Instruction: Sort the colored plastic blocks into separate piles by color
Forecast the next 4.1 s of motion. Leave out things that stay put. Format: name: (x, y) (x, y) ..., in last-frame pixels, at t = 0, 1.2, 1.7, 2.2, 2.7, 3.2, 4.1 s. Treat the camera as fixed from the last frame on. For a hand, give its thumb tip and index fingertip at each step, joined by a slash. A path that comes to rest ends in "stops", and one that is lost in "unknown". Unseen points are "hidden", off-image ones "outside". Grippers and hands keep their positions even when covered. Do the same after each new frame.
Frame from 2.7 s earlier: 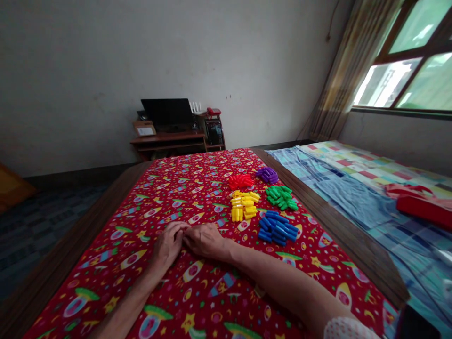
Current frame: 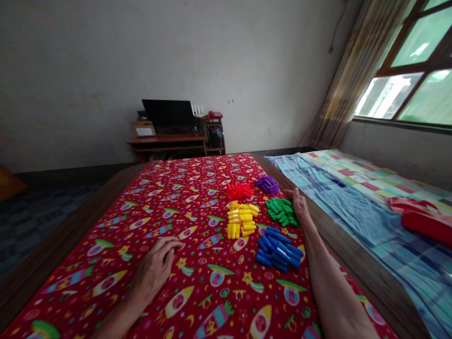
bunch of blue plastic blocks: (278, 250) (260, 256) (204, 236) (186, 236) (187, 236) (188, 234) hidden
bunch of green plastic blocks: (281, 211) (244, 230) (224, 209) (224, 209) (224, 209) (224, 209) hidden
bunch of yellow plastic blocks: (242, 219) (242, 219) (172, 230) (154, 232) (153, 233) (152, 232) hidden
bunch of purple plastic blocks: (267, 185) (267, 185) (267, 185) (259, 193) (251, 201) (249, 205) hidden
left hand: (174, 248)/(182, 248) (285, 296)/(285, 276) (212, 244)/(214, 232) (188, 240)/(194, 222) (192, 241)/(195, 224) (192, 242)/(196, 225) (213, 266)/(222, 248)
right hand: (295, 188)/(282, 193) (262, 188)/(249, 198) (291, 185)/(279, 189) unknown

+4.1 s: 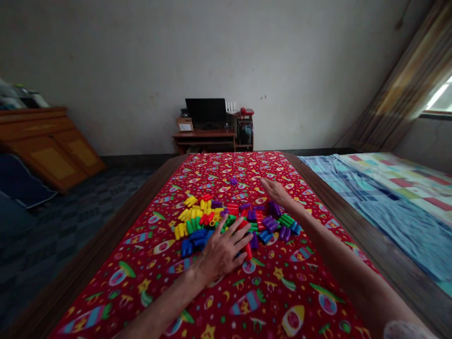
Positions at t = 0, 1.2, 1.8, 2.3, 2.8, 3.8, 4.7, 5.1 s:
heap of mixed-color plastic blocks: (230, 224) (198, 227) (183, 222) (187, 236) (189, 235) stops
left hand: (246, 253)/(254, 238) (239, 245)/(243, 236) (248, 192)/(250, 188) (208, 209)/(210, 207) unknown
right hand: (258, 183)/(251, 184) (295, 199)/(292, 202) stops

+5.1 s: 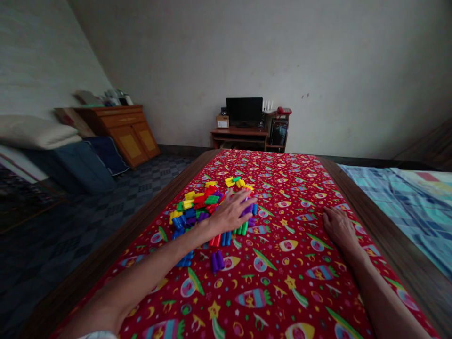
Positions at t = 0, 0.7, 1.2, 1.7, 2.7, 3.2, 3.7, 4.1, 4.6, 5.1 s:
heap of mixed-color plastic blocks: (212, 217) (211, 216) (203, 225) (206, 223) (225, 217) (221, 209) (220, 211) (223, 210) (225, 212) (243, 219)
left hand: (248, 215)/(254, 203) (248, 185)/(248, 180) (215, 195)/(217, 198) (208, 187)/(216, 189) (217, 218)/(215, 194) (234, 241)/(242, 228) (185, 202)/(188, 197) (196, 189)/(203, 187) (212, 177)/(219, 177) (255, 189)/(261, 193)

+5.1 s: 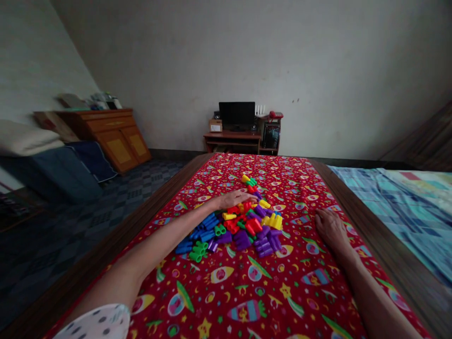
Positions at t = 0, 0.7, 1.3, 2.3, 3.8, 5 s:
heap of mixed-color plastic blocks: (237, 224) (238, 226) (233, 232) (254, 246) (256, 222) (246, 220)
yellow plastic block: hidden hidden hidden hidden (303, 225) (321, 194)
left hand: (249, 193)/(255, 197) (274, 198)/(273, 203) (197, 195)/(204, 194) (209, 235)/(215, 217) (277, 279)/(291, 277) (274, 283)/(293, 284)
right hand: (316, 215)/(313, 211) (316, 213)/(312, 213) (316, 213)/(312, 211) (317, 214)/(311, 212) (299, 227)/(292, 220) (305, 210)/(303, 205)

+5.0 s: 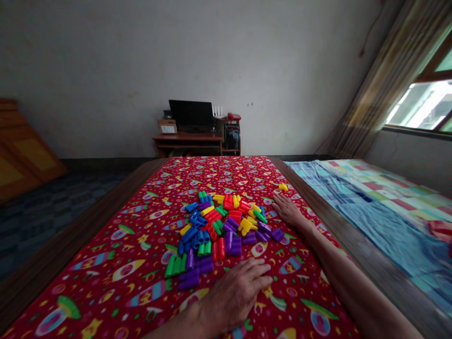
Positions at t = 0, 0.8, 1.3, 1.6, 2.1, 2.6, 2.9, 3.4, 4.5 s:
yellow plastic block: (254, 210) (257, 217) (262, 217) (260, 239) (263, 239) (280, 193) (287, 194) stops
yellow plastic block: hidden hidden hidden (246, 226) (246, 226) (246, 226) (246, 226) (246, 226) (294, 187)
green plastic block: (260, 217) (260, 217) (253, 215) (253, 245) (262, 244) (260, 260) (261, 257) (255, 259) (257, 259)
left hand: (256, 290)/(274, 283) (258, 289)/(276, 282) (256, 288)/(277, 281) (244, 256)/(255, 240) (252, 262)/(257, 242) (252, 262)/(259, 257) (250, 263)/(261, 252) (251, 264)/(256, 259) (251, 264)/(259, 258)
right hand: (273, 205)/(270, 200) (257, 220)/(254, 221) (258, 207)/(267, 216) (251, 233)/(263, 239) (256, 231)/(265, 236) (281, 194)/(286, 202) (293, 195)/(291, 197) (263, 205)/(257, 205) (294, 187)/(294, 186)

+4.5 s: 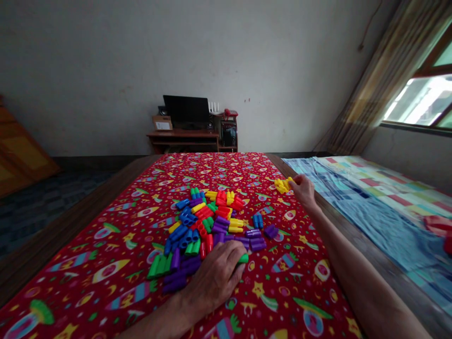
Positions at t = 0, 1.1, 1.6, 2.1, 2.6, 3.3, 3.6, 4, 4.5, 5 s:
yellow plastic block: (236, 226) (235, 227) (291, 181) (285, 184) hidden hidden hidden hidden hidden hidden
yellow plastic block: (230, 197) (230, 197) (230, 197) (230, 197) (229, 196) (268, 180) (273, 186) (274, 184) hidden hidden
yellow plastic block: hidden hidden hidden hidden hidden (229, 195) (229, 195) (229, 195) (263, 174) (272, 184)
right hand: (289, 182)/(289, 182) (235, 231)/(229, 223) (288, 179)/(292, 183) (292, 181)/(288, 182) (230, 209)/(224, 207) (270, 182)/(264, 178) (276, 187)/(271, 186) (242, 194)/(235, 190) (262, 177)/(259, 178) (268, 177)/(264, 176)

